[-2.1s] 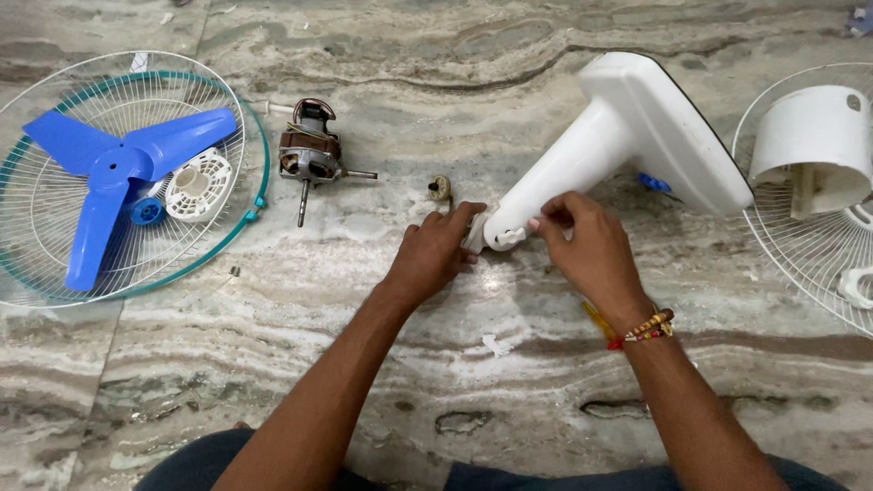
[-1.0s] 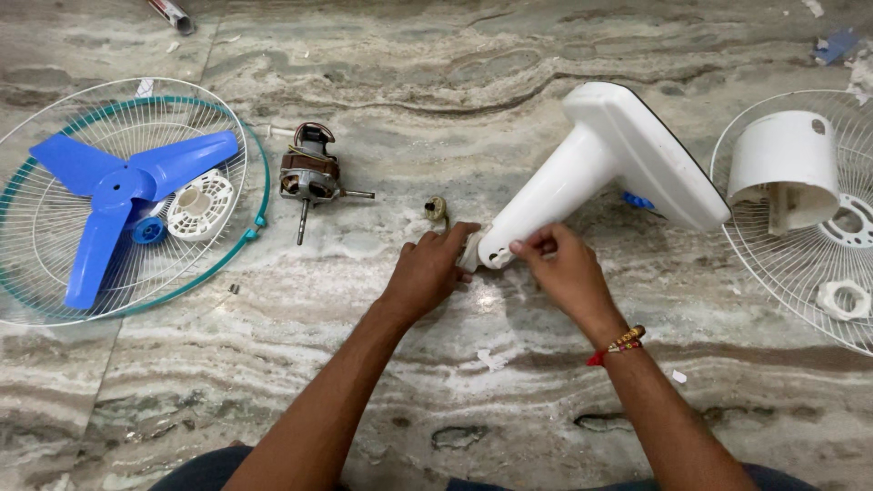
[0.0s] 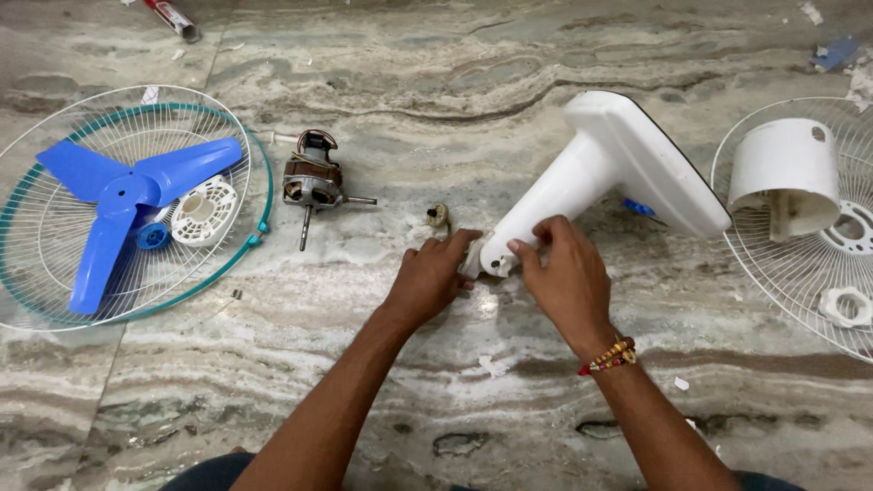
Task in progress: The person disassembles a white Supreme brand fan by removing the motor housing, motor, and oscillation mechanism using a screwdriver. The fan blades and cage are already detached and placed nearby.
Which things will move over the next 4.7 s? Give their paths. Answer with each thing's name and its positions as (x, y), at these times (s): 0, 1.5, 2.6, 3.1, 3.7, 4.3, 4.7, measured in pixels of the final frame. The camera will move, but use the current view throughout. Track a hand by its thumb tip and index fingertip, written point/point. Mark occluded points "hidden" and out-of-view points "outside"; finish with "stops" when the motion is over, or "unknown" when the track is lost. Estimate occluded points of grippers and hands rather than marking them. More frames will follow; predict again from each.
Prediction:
white fan stand with base: (600, 164) (590, 155) (574, 150) (562, 156) stops
white plastic knob with metal bolt: (506, 262) hidden (535, 216) (520, 230) (507, 226) (516, 288) (518, 302)
left hand: (473, 289)/(475, 236) (463, 285)/(478, 233) (515, 234)/(506, 212) (521, 242)/(512, 229) (499, 229)/(497, 215) (506, 304)/(504, 284) (506, 307)/(506, 292)
right hand: (516, 244)/(540, 236) (524, 250)/(508, 236) (538, 226)/(541, 215) (529, 241)/(526, 232) (532, 248)/(525, 236) (536, 301)/(522, 281) (533, 312)/(526, 299)

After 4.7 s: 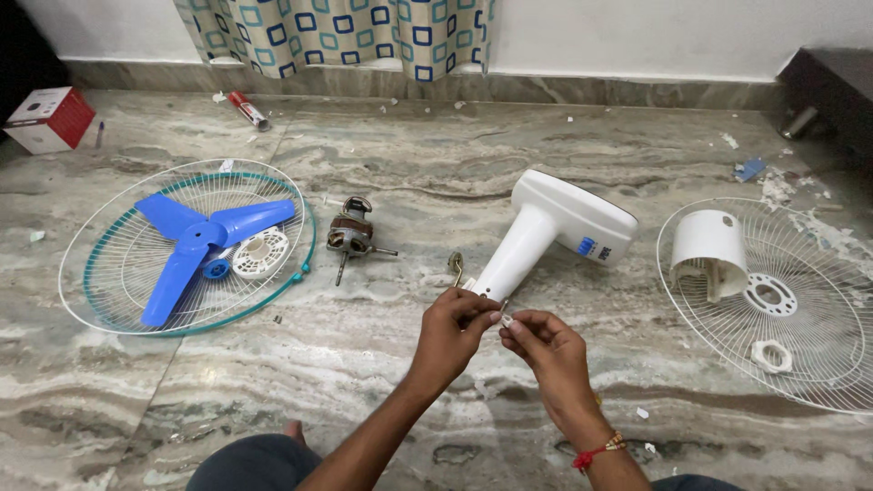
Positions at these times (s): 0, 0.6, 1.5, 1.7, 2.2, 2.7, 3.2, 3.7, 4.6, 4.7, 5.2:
white plastic knob with metal bolt: (506, 316) (505, 309) (415, 292) (393, 288) (290, 298) (254, 320) (261, 325) (264, 326) (274, 326) stops
left hand: (497, 317)/(497, 307) (512, 319)/(507, 296) (461, 312)/(452, 274) (399, 308)/(392, 271) (311, 304)/(295, 283) (271, 326)/(240, 310) (276, 338)/(246, 325) (284, 332)/(247, 322) (323, 258)/(289, 247) (346, 245)/(316, 237) (441, 263)/(410, 246)
right hand: (517, 325)/(512, 317) (522, 315)/(512, 308) (494, 332)/(494, 309) (476, 335)/(473, 312) (438, 381)/(427, 352) (436, 384)/(427, 351) (434, 380)/(425, 350) (433, 379)/(424, 351) (455, 346)/(450, 317) (465, 336)/(459, 307) (522, 308)/(524, 277)

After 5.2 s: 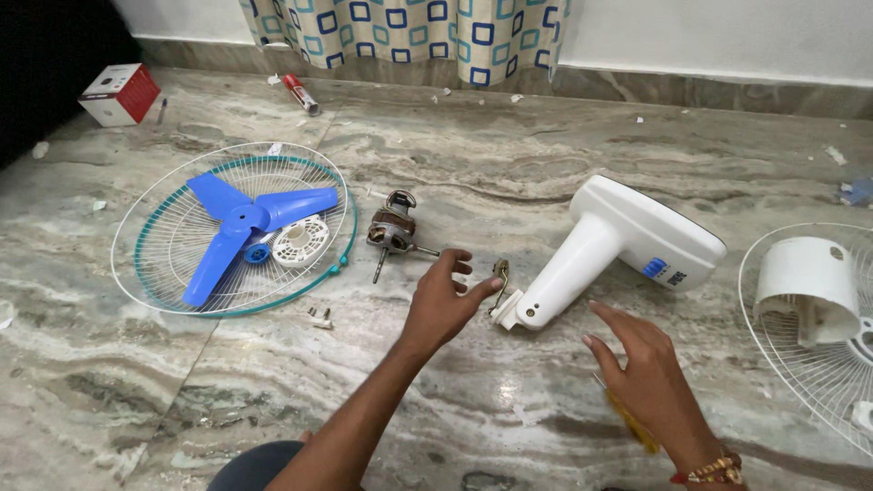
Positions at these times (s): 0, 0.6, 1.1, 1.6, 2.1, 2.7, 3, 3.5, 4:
white fan stand with base: (607, 236) (607, 236) (607, 236) (607, 236) (607, 236) (607, 236) (607, 236) (657, 283) (658, 292)
left hand: (500, 282)/(466, 258) (525, 342)/(507, 293) (519, 346)/(515, 327) (515, 351)/(541, 302) (517, 347)/(540, 311) (515, 379)/(534, 326) (516, 383)/(534, 335) (519, 369)/(517, 316) (541, 374)/(499, 328)
right hand: (589, 343)/(595, 307) (616, 315)/(636, 280) (576, 352)/(567, 289) (569, 350)/(558, 296) (587, 344)/(560, 305) (578, 356)/(547, 310) (571, 361)/(547, 317) (578, 348)/(566, 298) (561, 346)/(569, 295)

